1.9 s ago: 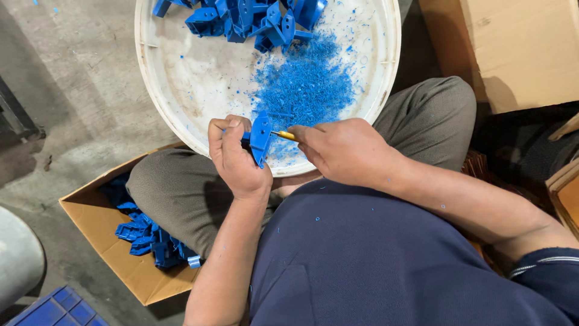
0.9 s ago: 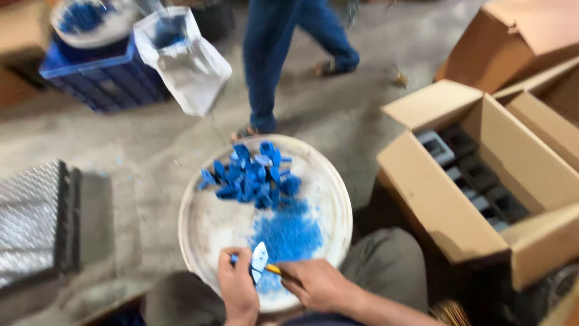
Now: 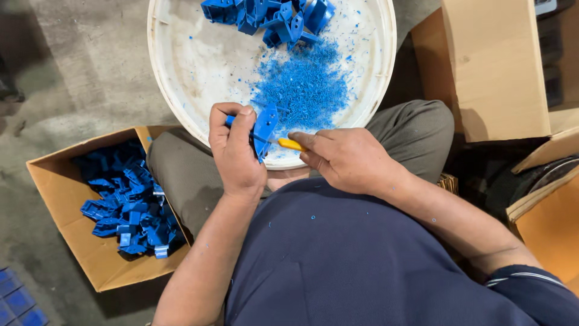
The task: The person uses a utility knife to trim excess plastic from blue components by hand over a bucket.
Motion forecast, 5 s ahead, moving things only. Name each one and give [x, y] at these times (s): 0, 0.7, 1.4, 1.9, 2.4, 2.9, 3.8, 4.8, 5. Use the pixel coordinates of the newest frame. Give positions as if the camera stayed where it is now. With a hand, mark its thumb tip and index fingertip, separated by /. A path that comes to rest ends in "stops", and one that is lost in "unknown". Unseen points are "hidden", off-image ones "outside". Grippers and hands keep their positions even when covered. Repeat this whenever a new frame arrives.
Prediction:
yellow utility knife: [292, 144] [300, 149] [307, 136] [314, 150] [305, 150] [294, 162] [302, 155] [310, 152] [315, 140]
blue plastic component: [262, 131] [268, 140] [285, 128] [280, 127] [270, 140] stops
left hand: [247, 114]/[245, 117] [253, 124]/[250, 126] [275, 122]/[264, 112] [263, 120]/[267, 116] [258, 120]/[255, 128] stops
right hand: [306, 159]/[294, 138] [311, 158]/[301, 142] [313, 143]/[301, 131] [314, 148]/[297, 145] [312, 161]/[302, 141] [303, 172]/[290, 158] [312, 169]/[297, 150] [318, 164]/[319, 156] [313, 154]/[317, 150]

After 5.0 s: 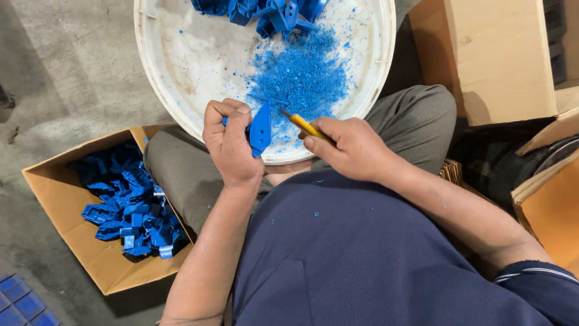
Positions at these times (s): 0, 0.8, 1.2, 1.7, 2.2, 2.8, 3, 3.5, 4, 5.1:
yellow utility knife: [306, 127] [342, 72] [312, 142] [299, 157] [304, 146] [305, 146] [306, 144] [318, 154] stops
blue plastic component: [259, 129] [291, 99] [272, 145] [282, 155] [286, 148] [287, 149] [290, 150] [289, 155] stops
left hand: [243, 112]/[240, 121] [288, 110]/[300, 73] [294, 172]/[275, 125] [302, 180]/[292, 140] [319, 160]/[295, 130] [322, 159]/[290, 130] [324, 160]/[290, 132] [319, 172]/[297, 137] [320, 171]/[300, 139] [312, 164]/[294, 135]
right hand: [304, 142]/[308, 137] [338, 88]/[327, 69] [322, 148]/[310, 133] [309, 163]/[309, 149] [318, 154]/[311, 138] [322, 154]/[311, 139] [317, 152]/[312, 141] [326, 158]/[324, 149] [321, 158]/[322, 146] [325, 151]/[331, 153]

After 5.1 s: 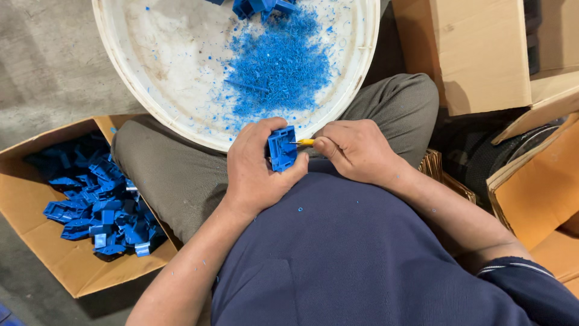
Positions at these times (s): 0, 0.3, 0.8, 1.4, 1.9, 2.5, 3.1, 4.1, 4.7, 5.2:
left hand: [303, 155]/[284, 125] [304, 158]/[286, 126] [303, 162]/[291, 133] [316, 155]/[282, 121] [318, 158]/[287, 123] [317, 153]/[288, 125] [314, 156]/[283, 122] [312, 159]/[284, 125] [311, 160]/[289, 128] [306, 168]/[294, 138]
right hand: [316, 142]/[322, 143] [315, 142]/[322, 143] [311, 147]/[312, 144] [310, 142]/[303, 123] [307, 136]/[307, 140] [310, 141]/[307, 142] [315, 141]/[310, 133] [311, 149]/[310, 130] [310, 146]/[312, 140] [311, 159]/[308, 146]

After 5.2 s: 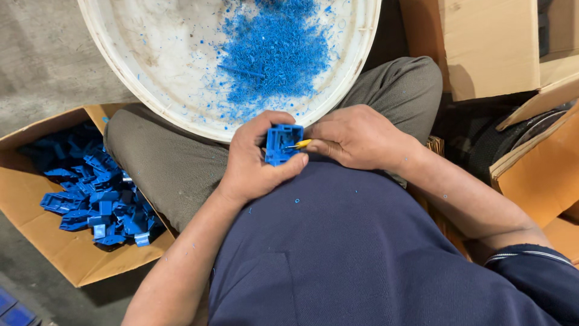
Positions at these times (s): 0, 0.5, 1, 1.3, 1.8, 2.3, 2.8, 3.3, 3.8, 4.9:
yellow utility knife: [303, 144] [304, 148] [336, 117] [312, 105] [303, 94] [307, 93] [307, 78] [311, 102] [320, 102] [317, 116]
blue plastic component: [284, 145] [284, 146] [280, 132] [280, 117] [285, 116] [291, 122] [272, 118] [272, 122] [264, 120] [275, 133]
left hand: [304, 159]/[291, 128] [304, 162]/[291, 128] [309, 153]/[283, 108] [300, 138]/[276, 91] [302, 133]/[285, 109] [280, 112]/[287, 111] [290, 134]/[263, 99] [281, 136]/[262, 100] [281, 136]/[254, 97] [270, 144]/[291, 103]
right hand: [309, 150]/[306, 137] [313, 156]/[311, 139] [323, 130]/[314, 111] [302, 120]/[298, 95] [304, 105]/[296, 107] [305, 104]/[299, 110] [309, 93]/[295, 83] [311, 103]/[314, 99] [319, 109]/[306, 93] [292, 139]/[320, 122]

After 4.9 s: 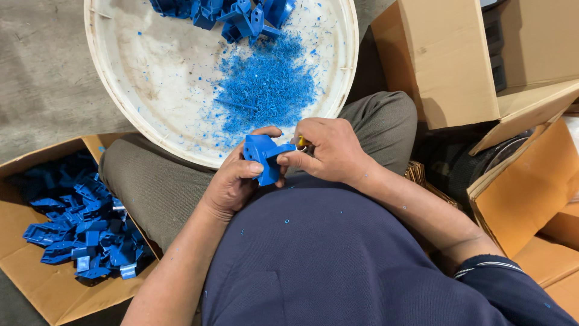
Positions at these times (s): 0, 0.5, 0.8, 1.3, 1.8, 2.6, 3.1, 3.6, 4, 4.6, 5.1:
yellow utility knife: [302, 142] [300, 143] [302, 147] [301, 148] [309, 138] [348, 107] [348, 99] [325, 102] [284, 114] [276, 130] [277, 136]
blue plastic component: [264, 158] [263, 158] [264, 157] [264, 158] [254, 161] [102, 250] stops
blue plastic component: [171, 6] [171, 6] [171, 6] [171, 6] [171, 6] [171, 6] outside [182, 116] [236, 137] [253, 150] [255, 154]
left hand: [260, 167]/[278, 131] [256, 168]/[279, 134] [256, 166]/[280, 135] [256, 165]/[277, 137] [246, 170]/[262, 136] [171, 93]/[149, 64] outside [187, 114]/[188, 97] [237, 132]/[242, 117] [247, 112]/[247, 114] [253, 116]/[248, 119]
right hand: [280, 162]/[305, 147] [279, 162]/[307, 148] [280, 160]/[305, 150] [280, 157]/[305, 153] [289, 150]/[299, 143] [334, 100]/[329, 88] [333, 103]/[330, 95] [314, 107]/[314, 94] [293, 119]/[279, 109] [259, 180]/[267, 128] [260, 181]/[274, 137]

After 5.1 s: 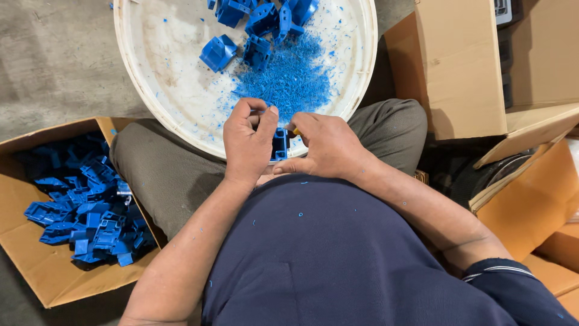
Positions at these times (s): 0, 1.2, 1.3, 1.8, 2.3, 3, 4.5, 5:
blue plastic component: [279, 144] [276, 139] [278, 136] [286, 135] [287, 137] [286, 137] [286, 141] [280, 136]
left hand: [273, 110]/[268, 113] [269, 106]/[262, 112] [267, 106]/[266, 113] [265, 107]/[269, 125] [266, 109]/[271, 124] [268, 110]/[270, 127] [272, 113]/[270, 134] [256, 111]/[259, 132]
right hand: [277, 173]/[292, 132] [278, 162]/[299, 150] [283, 152]/[301, 146] [282, 149]/[297, 126] [280, 152]/[301, 131] [281, 151]/[301, 132] [281, 152]/[303, 139] [281, 150]/[301, 143]

